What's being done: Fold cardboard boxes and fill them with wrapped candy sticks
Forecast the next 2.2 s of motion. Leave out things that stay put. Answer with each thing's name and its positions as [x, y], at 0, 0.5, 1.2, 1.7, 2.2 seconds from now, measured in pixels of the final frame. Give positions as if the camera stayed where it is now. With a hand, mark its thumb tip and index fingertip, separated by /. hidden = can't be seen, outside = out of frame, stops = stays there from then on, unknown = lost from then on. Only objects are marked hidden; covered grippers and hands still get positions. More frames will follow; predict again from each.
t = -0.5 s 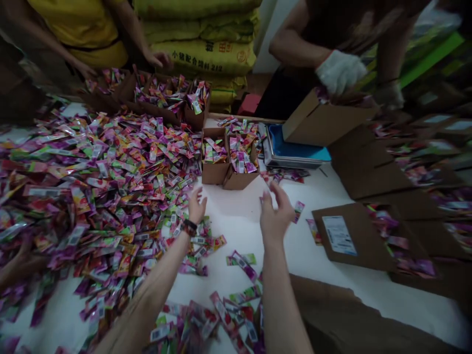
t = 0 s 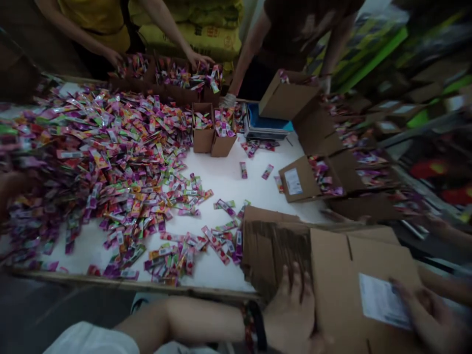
brown cardboard box with white label: hidden [231, 295] [182, 277] [178, 276] [183, 279]
left hand: [334, 348]/[307, 274] [158, 275]/[161, 259] [148, 271]/[145, 245] [169, 272]/[170, 244] [172, 312]/[181, 255]

